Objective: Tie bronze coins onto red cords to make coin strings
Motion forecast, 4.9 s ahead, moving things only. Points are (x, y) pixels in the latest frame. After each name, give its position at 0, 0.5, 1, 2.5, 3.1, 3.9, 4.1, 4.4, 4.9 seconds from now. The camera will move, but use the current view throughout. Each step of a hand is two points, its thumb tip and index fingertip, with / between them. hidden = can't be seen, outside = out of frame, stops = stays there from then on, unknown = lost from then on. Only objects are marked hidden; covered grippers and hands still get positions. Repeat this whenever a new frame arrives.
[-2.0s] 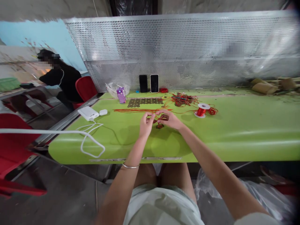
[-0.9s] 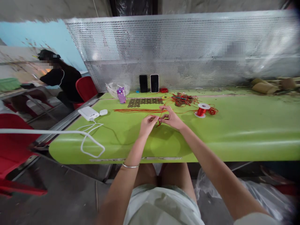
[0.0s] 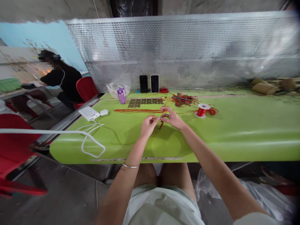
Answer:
coin cluster charm with red cord: (161, 124) (160, 121) (155, 120) (156, 120) (156, 122) (159, 121) stops
right hand: (160, 119)/(160, 109) (162, 117)/(163, 107) (164, 113)/(165, 105) (160, 120)/(164, 117) (162, 117)/(164, 116) (161, 120)/(163, 115) (161, 120)/(162, 115) (161, 119)/(162, 114) (161, 121)/(159, 112)

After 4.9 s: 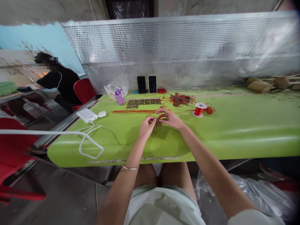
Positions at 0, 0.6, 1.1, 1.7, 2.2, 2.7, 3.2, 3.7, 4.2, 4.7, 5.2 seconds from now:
coin cluster charm with red cord: (158, 122) (158, 122) (159, 122) (159, 119) (163, 110) (160, 105) (157, 122) (148, 123) (147, 124) (148, 120) (152, 113)
left hand: (157, 119)/(157, 120) (157, 120)/(158, 121) (156, 120)/(157, 121) (154, 120)/(156, 119) (152, 119)/(155, 118) (150, 117)/(155, 116) (156, 116)/(159, 114) (147, 113)/(159, 116) (144, 116)/(154, 115) (151, 119)/(149, 120) (155, 111)/(151, 111)
right hand: (159, 122)/(157, 112) (160, 121)/(157, 114) (160, 121)/(157, 115) (164, 110)/(159, 107) (167, 96)/(160, 92) (164, 88)/(157, 83) (155, 91)/(149, 88) (147, 86)/(141, 84) (153, 88)/(147, 88) (164, 94)/(162, 89) (154, 113)/(156, 114)

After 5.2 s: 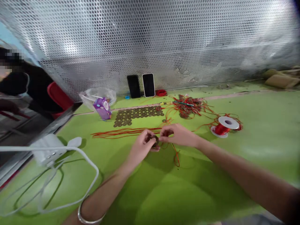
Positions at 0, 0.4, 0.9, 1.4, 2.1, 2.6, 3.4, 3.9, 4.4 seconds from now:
coin cluster charm with red cord: (155, 141) (155, 139) (155, 141) (155, 138) (175, 120) (181, 116) (184, 119) (180, 118) (180, 116)
left hand: (160, 138)/(153, 137) (157, 134)/(153, 135) (157, 138)/(157, 135) (156, 135)/(156, 133) (153, 136)/(155, 134) (154, 136)/(155, 136) (156, 137)/(157, 139) (156, 137)/(157, 139) (159, 143)/(160, 144)
right hand: (159, 140)/(161, 140) (159, 140)/(158, 141) (162, 140)/(161, 142) (162, 139)/(160, 140) (177, 115)/(177, 117) (184, 108)/(186, 106) (188, 118)/(188, 120) (183, 106)/(183, 109) unknown

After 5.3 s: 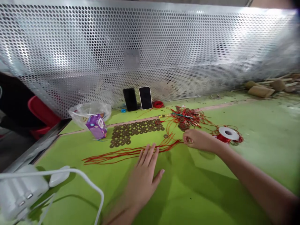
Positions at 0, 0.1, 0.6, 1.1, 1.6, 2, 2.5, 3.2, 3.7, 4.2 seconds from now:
single red cord: hidden hidden hidden hidden hidden hidden (150, 138) (146, 149) (154, 147) (153, 143)
right hand: (188, 142)/(187, 144) (189, 142)/(188, 144) (192, 142)/(192, 145) (194, 128)/(192, 127) (165, 137)/(164, 139) (165, 139)/(164, 140) (157, 128)/(157, 130) (154, 134)/(151, 136) (162, 143)/(162, 144) (159, 137)/(159, 139)

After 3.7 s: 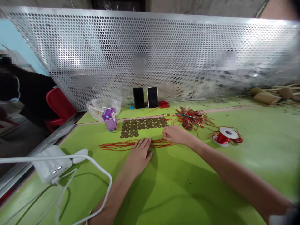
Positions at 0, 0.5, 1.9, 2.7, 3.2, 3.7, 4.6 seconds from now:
single red cord: (158, 140) (158, 137) (173, 144) (167, 164) (145, 162) (167, 162) (169, 163)
left hand: (153, 151)/(152, 140) (153, 152)/(153, 141) (184, 158)/(178, 145) (155, 167)/(156, 163) (171, 151)/(173, 152) (168, 142)/(167, 144) (168, 144)/(168, 145)
right hand: (166, 137)/(166, 138) (164, 132)/(164, 133) (190, 141)/(185, 143) (171, 132)/(170, 131) (170, 135)/(170, 135) (174, 135)/(173, 134) (175, 138)/(171, 139)

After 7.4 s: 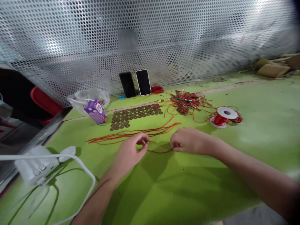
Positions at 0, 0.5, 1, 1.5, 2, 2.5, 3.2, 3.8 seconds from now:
single red cord: (160, 151) (157, 141) (155, 133) (155, 133) (155, 142) (167, 132) (169, 131) (160, 120)
single bronze coin: (148, 142) (135, 141) (127, 133) (125, 129) (136, 136) (148, 143) (151, 145) (194, 99)
left hand: (147, 144)/(150, 143) (134, 142)/(135, 142) (129, 134)/(123, 136) (126, 130)/(122, 130) (137, 139)/(135, 140) (144, 145)/(145, 147) (146, 146)/(147, 151) (129, 138)/(126, 140)
right hand: (177, 147)/(176, 151) (185, 137)/(186, 140) (179, 134)/(182, 135) (182, 135)/(184, 135) (174, 137)/(165, 125) (151, 145)/(150, 144) (155, 146)/(154, 150) (194, 102)/(194, 107)

